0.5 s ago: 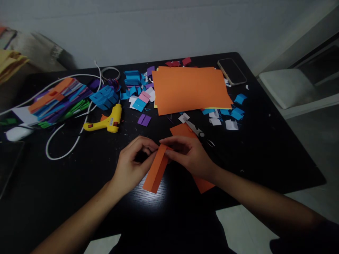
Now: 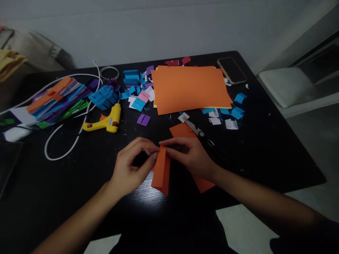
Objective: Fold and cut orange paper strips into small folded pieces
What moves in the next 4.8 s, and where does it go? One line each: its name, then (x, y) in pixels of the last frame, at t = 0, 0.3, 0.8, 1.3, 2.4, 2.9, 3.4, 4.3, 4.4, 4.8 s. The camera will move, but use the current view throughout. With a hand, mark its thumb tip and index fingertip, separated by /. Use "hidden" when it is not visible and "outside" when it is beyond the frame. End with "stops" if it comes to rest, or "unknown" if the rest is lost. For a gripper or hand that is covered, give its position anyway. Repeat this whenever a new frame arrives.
creased orange paper strip: (162, 169) (163, 171) (165, 176) (163, 176) (169, 174) (170, 169) (168, 169) (172, 172) (172, 172) (171, 176)
left hand: (154, 154)/(158, 153) (156, 154)/(159, 154) (150, 162)/(168, 160) (154, 164)/(164, 158) (157, 159)/(161, 155) (157, 158)/(160, 153) (157, 161)/(157, 156) (156, 162)/(159, 157) stops
right hand: (163, 152)/(158, 145) (163, 153)/(159, 146) (162, 157)/(157, 149) (161, 159)/(157, 150) (162, 154)/(161, 148) (161, 156)/(161, 150) (160, 158)/(162, 151) (163, 156)/(163, 149) (163, 155)/(163, 149) (162, 157)/(164, 151)

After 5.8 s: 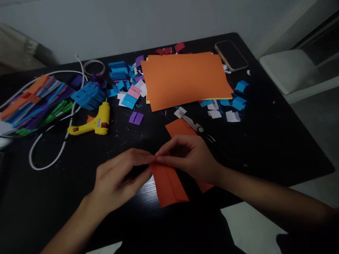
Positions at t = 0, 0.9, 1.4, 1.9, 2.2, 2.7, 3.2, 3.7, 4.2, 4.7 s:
creased orange paper strip: (167, 182) (167, 183) (164, 183) (163, 182) (166, 183) (161, 180) (164, 182) (161, 176) (164, 180) (165, 176)
left hand: (151, 167)/(156, 162) (153, 167)/(155, 164) (153, 168)/(155, 164) (152, 168)/(154, 165) (153, 168)/(154, 165) (152, 167)/(152, 164) (153, 168)/(153, 162) (154, 166)/(155, 164) (154, 166)/(158, 159) (154, 159)/(157, 161)
right hand: (155, 164)/(158, 156) (156, 168)/(159, 158) (156, 166)/(159, 157) (156, 167)/(158, 156) (156, 169)/(158, 158) (156, 164)/(157, 156) (156, 169)/(156, 160) (159, 164)/(156, 157) (157, 162)/(154, 156) (160, 157)/(157, 154)

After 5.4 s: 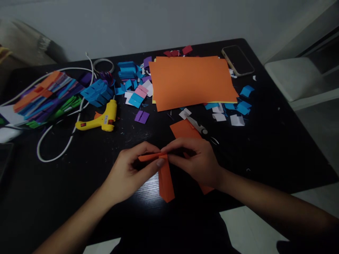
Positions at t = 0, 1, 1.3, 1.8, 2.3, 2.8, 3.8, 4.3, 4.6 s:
creased orange paper strip: (164, 173) (158, 173) stops
left hand: (164, 158)/(164, 157) (161, 155)/(158, 157) (159, 155)/(159, 154) (159, 154)/(158, 156) (158, 153)/(157, 155) (157, 152)/(156, 155) (158, 153)/(155, 157) stops

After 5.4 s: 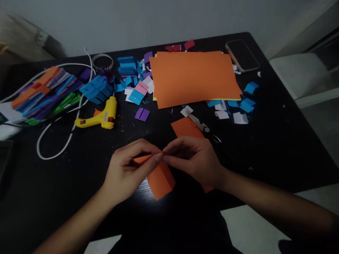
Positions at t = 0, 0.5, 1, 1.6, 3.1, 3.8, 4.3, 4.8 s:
creased orange paper strip: (159, 176) (160, 176) (159, 171) (158, 172) (160, 177) (163, 180) (162, 179) (155, 168)
left hand: (159, 155)/(161, 158) (158, 153)/(162, 156) (158, 151)/(157, 155) (158, 152)/(158, 155) (161, 154)/(161, 159) (158, 154)/(161, 161) (157, 154)/(161, 160) (157, 147)/(159, 154)
right hand: (161, 163)/(163, 153) (161, 163)/(163, 151) (162, 158)/(161, 149) (162, 158)/(161, 150) (166, 153)/(163, 155) (163, 156)/(164, 158) (163, 156)/(164, 157) (167, 155)/(158, 145)

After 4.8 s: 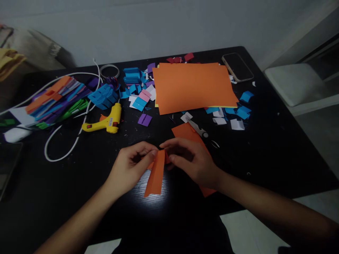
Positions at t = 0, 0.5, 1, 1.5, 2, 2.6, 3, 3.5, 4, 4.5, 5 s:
creased orange paper strip: (156, 171) (166, 172) (165, 157) (171, 159) (170, 171) (167, 182) (172, 180) (176, 178) (164, 188) (154, 195) (157, 185)
left hand: (158, 151)/(160, 157) (160, 157)/(165, 157) (164, 165)/(166, 153) (165, 159)/(165, 151) (161, 160)/(165, 151) (158, 162)/(159, 158) (160, 169)/(163, 168) (156, 170)/(162, 170) (157, 164)/(158, 171) (159, 167)/(162, 168) (156, 161)/(161, 159)
right hand: (168, 158)/(159, 149) (166, 156)/(164, 153) (164, 152)/(170, 149) (166, 155)/(168, 150) (169, 153)/(164, 152) (171, 168)/(160, 173) (170, 176)/(165, 177) (170, 173)/(179, 174) (168, 172)/(170, 180) (168, 173)/(161, 175) (163, 159)/(160, 154)

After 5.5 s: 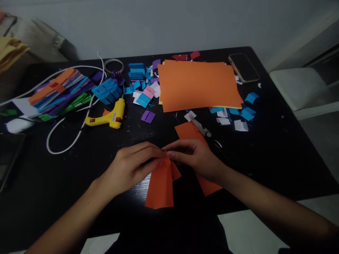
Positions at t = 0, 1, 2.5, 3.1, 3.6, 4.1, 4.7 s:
creased orange paper strip: (162, 181) (160, 186) (164, 186) (164, 187) (163, 187) (157, 192) (151, 181)
left hand: (160, 160)/(166, 158) (161, 160)/(162, 161) (161, 162)/(159, 160) (161, 162)/(161, 163) (162, 162)/(162, 164) (164, 164)/(163, 166) (158, 158)/(165, 154)
right hand: (165, 156)/(161, 151) (170, 165)/(160, 166) (168, 166)/(161, 164) (169, 164)/(163, 164) (168, 165)/(162, 164) (166, 167)/(161, 164) (166, 164)/(164, 158)

